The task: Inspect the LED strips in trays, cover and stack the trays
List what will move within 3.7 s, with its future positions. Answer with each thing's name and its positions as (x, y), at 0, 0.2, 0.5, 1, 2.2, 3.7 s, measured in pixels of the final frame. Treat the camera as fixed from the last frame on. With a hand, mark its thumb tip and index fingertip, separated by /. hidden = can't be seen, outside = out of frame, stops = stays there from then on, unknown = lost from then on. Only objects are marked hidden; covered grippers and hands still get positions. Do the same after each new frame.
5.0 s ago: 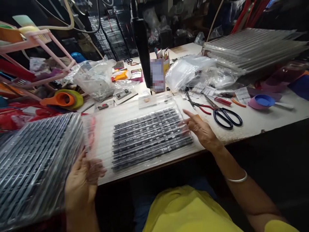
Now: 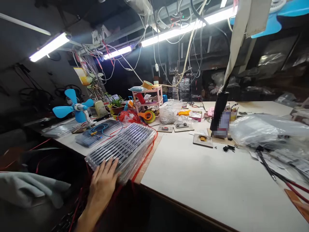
clear tray of black LED strips: (121, 146) (117, 158) (114, 161) (139, 143) (210, 170) (204, 173)
left hand: (117, 172)/(117, 160) (83, 191)/(85, 175) (78, 181)/(81, 166) (110, 147)/(115, 144) (180, 169)/(184, 161) (168, 163)/(169, 155)

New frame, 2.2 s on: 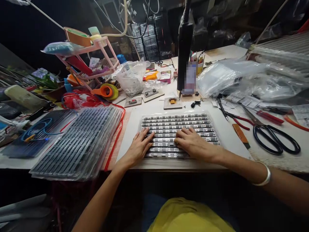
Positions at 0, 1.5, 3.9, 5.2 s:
clear tray of black LED strips: (179, 134) (174, 138) (171, 138) (171, 138)
clear ribbed plastic tray cover: (179, 134) (174, 138) hidden (308, 128)
left hand: (152, 143)/(155, 133) (138, 142)/(138, 132) (149, 153)/(151, 147) (150, 129)/(150, 127)
right hand: (180, 143)/(178, 145) (203, 137)/(202, 126) unknown

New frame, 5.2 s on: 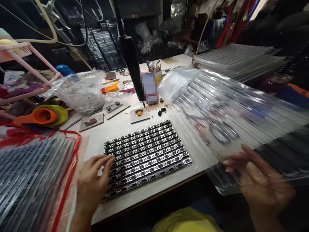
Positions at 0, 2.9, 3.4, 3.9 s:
clear ribbed plastic tray cover: (239, 126) (231, 124) (237, 124) (173, 149)
left hand: (112, 160)/(113, 156) (90, 185)/(88, 175) (90, 185)/(88, 177) (50, 207)/(77, 181)
right hand: (247, 162)/(243, 146) (242, 166)/(238, 148) (249, 169)/(245, 151) (198, 141)/(196, 129)

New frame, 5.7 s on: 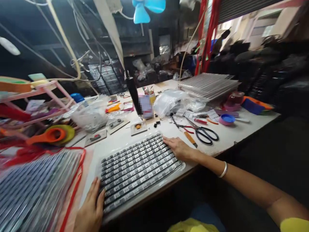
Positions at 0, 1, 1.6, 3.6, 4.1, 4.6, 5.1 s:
clear tray of black LED strips: (139, 169) (137, 148) (148, 169) (140, 167) (143, 165) (147, 166) (141, 165)
clear ribbed plastic tray cover: hidden hidden (148, 168) outside (52, 189) stops
left hand: (103, 193)/(99, 176) (76, 178)/(80, 171) (106, 171)/(104, 181) (87, 210)/(84, 192) (128, 177)/(125, 164) (114, 190)/(108, 176) (116, 191)/(109, 174)
right hand: (170, 145)/(162, 140) (169, 130)/(171, 131) (167, 142)/(173, 145) (150, 171)/(147, 159) (156, 176)/(153, 161) (174, 156)/(171, 141) (160, 181)/(155, 155)

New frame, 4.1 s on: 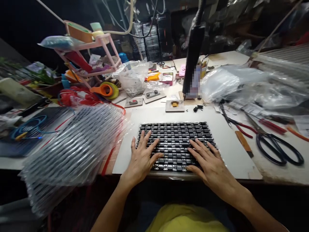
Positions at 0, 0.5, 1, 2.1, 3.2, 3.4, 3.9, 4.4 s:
orange utility knife: (244, 143) (244, 143) (244, 143) (244, 143) (244, 143) (244, 143) (243, 138) (222, 133)
left hand: (159, 151)/(157, 137) (144, 154)/(140, 139) (146, 155)/(141, 138) (142, 163)/(137, 144) (147, 170)/(138, 148) (151, 172)/(142, 149) (195, 177)/(198, 161) (204, 175)/(203, 157)
right hand: (189, 164)/(188, 148) (220, 156)/(221, 136) (193, 172)/(194, 144) (209, 171)/(212, 144) (203, 184)/(204, 158) (203, 188)/(202, 159) (244, 140)/(246, 142) (221, 139)/(223, 120)

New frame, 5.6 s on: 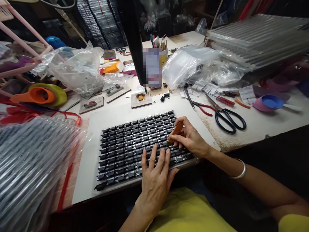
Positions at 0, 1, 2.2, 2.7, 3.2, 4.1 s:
clear tray of black LED strips: (142, 148) (142, 148) (135, 155) (149, 149) (150, 148) (140, 149)
orange utility knife: (176, 131) (200, 126) (196, 131) (195, 124) (187, 117) (187, 115)
left hand: (175, 165)/(171, 151) (119, 187)/(93, 170) (103, 192)/(92, 173) (96, 171)/(92, 155) (95, 146)/(97, 136) (79, 149)/(73, 138)
right hand: (171, 136)/(176, 127) (192, 129)/(208, 110) (187, 135)/(199, 114) (187, 128)/(203, 116) (179, 119)/(191, 110) (182, 116)/(193, 110)

